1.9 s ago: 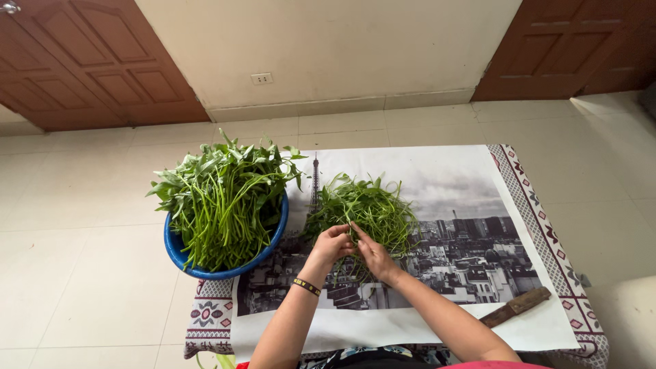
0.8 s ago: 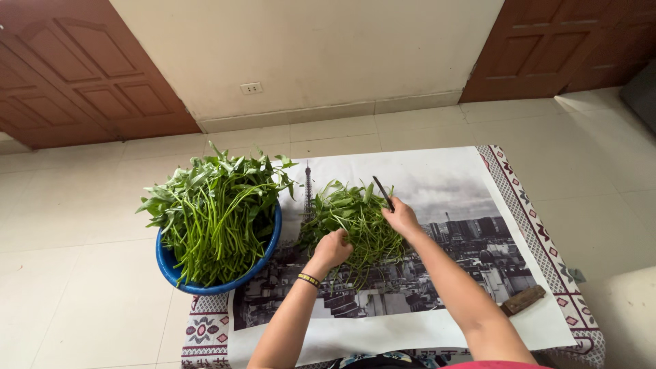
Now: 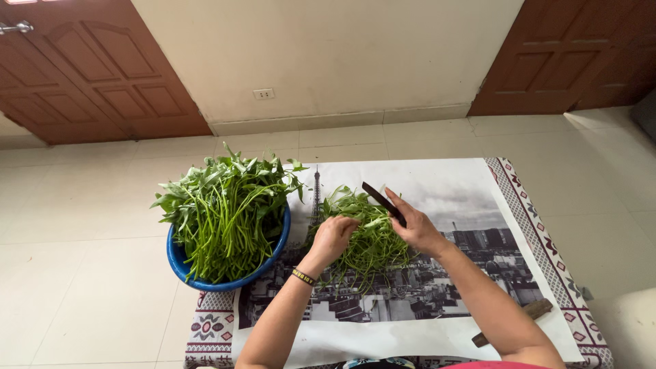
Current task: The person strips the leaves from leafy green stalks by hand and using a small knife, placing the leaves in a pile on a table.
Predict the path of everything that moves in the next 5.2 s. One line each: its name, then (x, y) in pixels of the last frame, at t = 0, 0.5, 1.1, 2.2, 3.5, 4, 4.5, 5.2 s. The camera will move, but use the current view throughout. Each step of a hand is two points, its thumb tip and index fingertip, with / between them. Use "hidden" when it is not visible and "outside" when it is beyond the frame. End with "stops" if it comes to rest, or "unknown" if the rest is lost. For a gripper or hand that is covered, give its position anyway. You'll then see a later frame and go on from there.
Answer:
small dark knife: (390, 208) (382, 210) (357, 242) (374, 231) (388, 234) (360, 251) stops
leafy green stalk: (367, 220) (360, 218) (345, 219) (363, 233) hidden hidden hidden hidden
leafy green stalk: hidden hidden hidden hidden (376, 227) (366, 211) (366, 218) (361, 235)
left hand: (354, 226)/(358, 221) (356, 238)/(358, 241) (348, 229)/(351, 230) (363, 260)/(358, 219) (366, 249)/(367, 249) (353, 223)/(356, 225) (357, 234)/(362, 235) (358, 249)/(361, 246)
right hand: (390, 224)/(386, 189) (380, 222)/(377, 194) (362, 254)/(358, 231) (370, 226)/(370, 220) (389, 224)/(371, 218) (373, 268)/(362, 239) (373, 261)/(366, 232) (371, 263)/(362, 238)

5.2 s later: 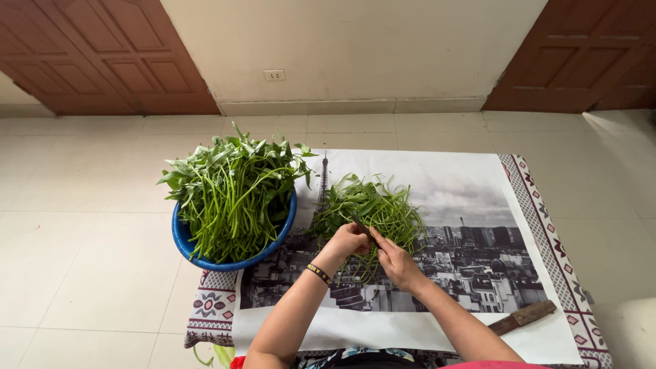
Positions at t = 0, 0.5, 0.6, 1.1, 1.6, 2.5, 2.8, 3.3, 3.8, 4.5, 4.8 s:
small dark knife: (369, 235) (380, 235) (383, 244) (402, 229) (384, 230) (366, 241) (367, 233) (365, 229) (380, 227) (392, 232) (358, 246)
leafy green stalk: (370, 223) (375, 235) (376, 238) hidden hidden hidden hidden hidden hidden hidden hidden
leafy green stalk: hidden hidden hidden hidden (275, 189) (370, 205) (369, 212) (368, 216) (376, 228) (358, 213) (350, 217)
left hand: (366, 238)/(369, 235) (369, 251)/(372, 226) (370, 253)/(374, 224) (278, 203)/(278, 201) (270, 210)/(265, 209) (364, 215)/(363, 217) (360, 222)/(365, 225) (366, 241)/(369, 229) (372, 256)/(379, 227) (362, 239)/(364, 232) (352, 235)/(354, 233)
right hand: (380, 252)/(372, 227) (382, 236)/(373, 225) (381, 233)/(372, 232) (404, 222)/(396, 222) (385, 231)/(374, 227) (375, 257)/(368, 229) (376, 250)/(370, 225) (376, 245)/(369, 221) (383, 231)/(377, 217) (390, 230)/(387, 223) (368, 258)/(361, 236)

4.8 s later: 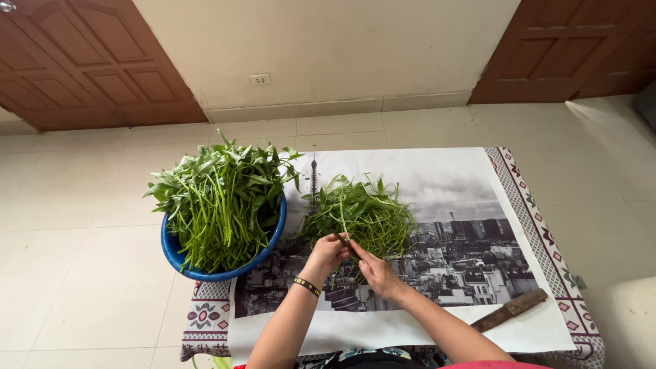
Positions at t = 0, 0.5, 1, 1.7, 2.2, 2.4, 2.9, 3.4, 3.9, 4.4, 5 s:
small dark knife: (351, 249) (353, 245) (356, 231) (345, 239) (359, 233) (356, 237) (369, 216) (369, 217) (377, 208) (381, 194) (408, 205)
leafy green stalk: (342, 219) (347, 224) (353, 234) (344, 221) (355, 231) (349, 220) (366, 206) (367, 208) (374, 208) (378, 204) (372, 223)
left hand: (345, 237)/(347, 235) (349, 247)/(350, 242) (352, 258)/(354, 235) (340, 237)/(344, 237) (351, 259)/(353, 226) (351, 239)/(353, 229) (371, 221)/(370, 213) (368, 218)/(368, 214) (373, 224)/(373, 208) (376, 238)/(378, 198) (367, 233)/(370, 231)
right hand: (361, 261)/(354, 239) (356, 251)/(349, 230) (360, 236)/(354, 219) (356, 254)/(347, 229) (363, 240)/(355, 222) (364, 246)/(356, 222) (381, 232)/(374, 206) (382, 234)/(374, 208) (385, 228)/(381, 202) (391, 209)/(384, 193) (409, 219)/(411, 197)

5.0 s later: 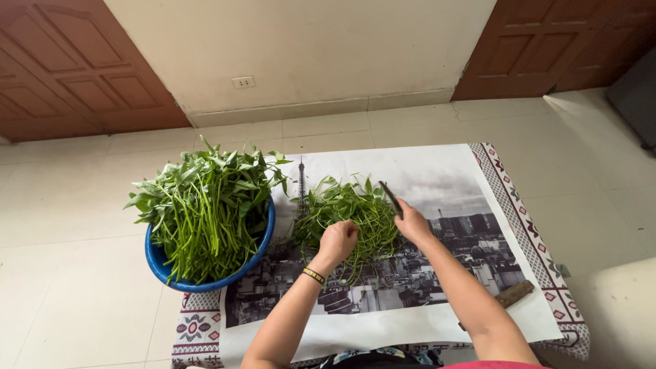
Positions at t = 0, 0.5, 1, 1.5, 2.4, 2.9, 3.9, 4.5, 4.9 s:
small dark knife: (394, 202) (387, 203) (353, 228) (363, 219) (363, 212) (368, 229) (361, 234) (345, 240) (342, 236)
leafy green stalk: (359, 222) (382, 229) (348, 215) (359, 217) (360, 229) hidden hidden hidden hidden
leafy green stalk: hidden hidden hidden hidden hidden (208, 204) (338, 211) (346, 206) (347, 220)
left hand: (354, 232)/(357, 230) (375, 243)/(375, 238) (346, 215)/(350, 214) (357, 229)/(360, 216) (360, 249)/(358, 209) (225, 223)/(218, 222) (334, 226)/(335, 218) (338, 218)/(342, 216) (343, 238)/(348, 235)
right hand: (395, 216)/(397, 194) (382, 225)/(386, 204) (362, 245)/(357, 218) (368, 233)/(363, 208) (368, 223)/(362, 208) (368, 226)/(363, 221) (364, 244)/(360, 220) (358, 255)/(348, 228) (357, 252)/(348, 227)

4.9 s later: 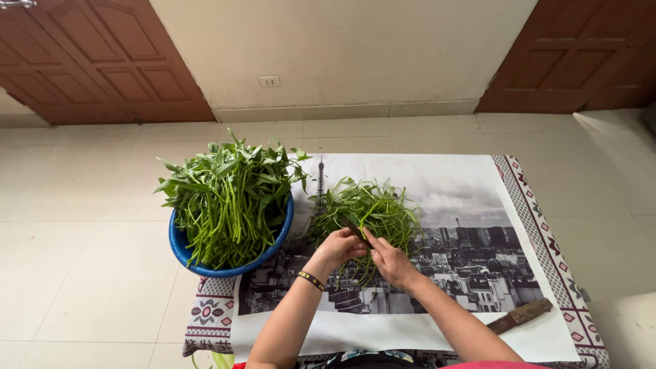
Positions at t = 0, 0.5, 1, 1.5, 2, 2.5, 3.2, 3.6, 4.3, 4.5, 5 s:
small dark knife: (359, 234) (376, 227) (384, 220) (360, 241) (366, 232) (377, 230) (380, 238) (368, 241) (375, 227) (377, 230) (381, 211)
leafy green stalk: (364, 219) (371, 230) (375, 231) (359, 213) (368, 220) (374, 238) (351, 220) (358, 222) (369, 222) (374, 230) (376, 213)
left hand: (359, 237)/(363, 234) (373, 246)/(369, 225) (373, 253)/(379, 222) (354, 230)/(353, 232) (365, 237)/(367, 234) (374, 250)/(375, 227) (348, 230)/(348, 224) (352, 227)/(354, 226) (366, 240)/(368, 223) (368, 250)/(374, 226) (376, 245)/(376, 206)
right hand: (373, 251)/(365, 226) (381, 236)/(375, 217) (387, 228)/(382, 218) (374, 262)/(368, 236) (374, 248)/(371, 223) (380, 235)/(372, 224) (382, 245)/(379, 231) (374, 252)/(369, 228) (379, 244)/(373, 219) (381, 243)/(375, 218) (386, 221)/(377, 197)

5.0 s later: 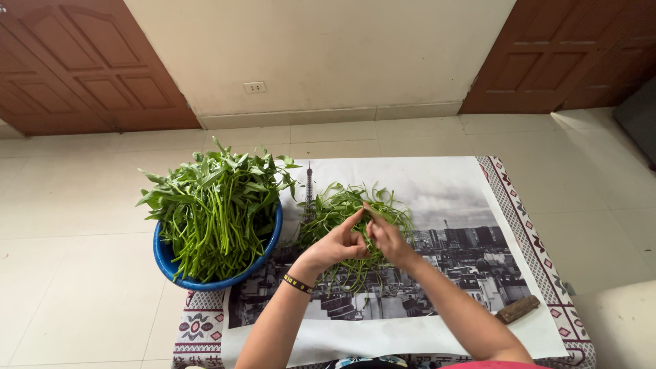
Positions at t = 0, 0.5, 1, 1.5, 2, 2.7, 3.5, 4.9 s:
small dark knife: (370, 215) (385, 200) (381, 207) (357, 235) (367, 230) (365, 241) (362, 235) (360, 233)
leafy green stalk: (365, 218) (359, 219) (376, 224) (350, 220) (364, 228) (349, 222) (360, 238) (357, 236)
left hand: (365, 250)/(365, 211) (349, 232)/(351, 223) (375, 244)/(377, 248) (352, 225)/(353, 224) (361, 241)/(362, 226) (352, 234)/(354, 231) (358, 254)/(358, 227) (358, 251)/(359, 234)
right hand: (375, 226)/(365, 202) (397, 214)/(388, 194) (375, 220)/(372, 202) (368, 252)/(362, 227) (374, 241)/(367, 219) (369, 250)/(362, 230) (367, 243)/(359, 222) (369, 251)/(363, 226)

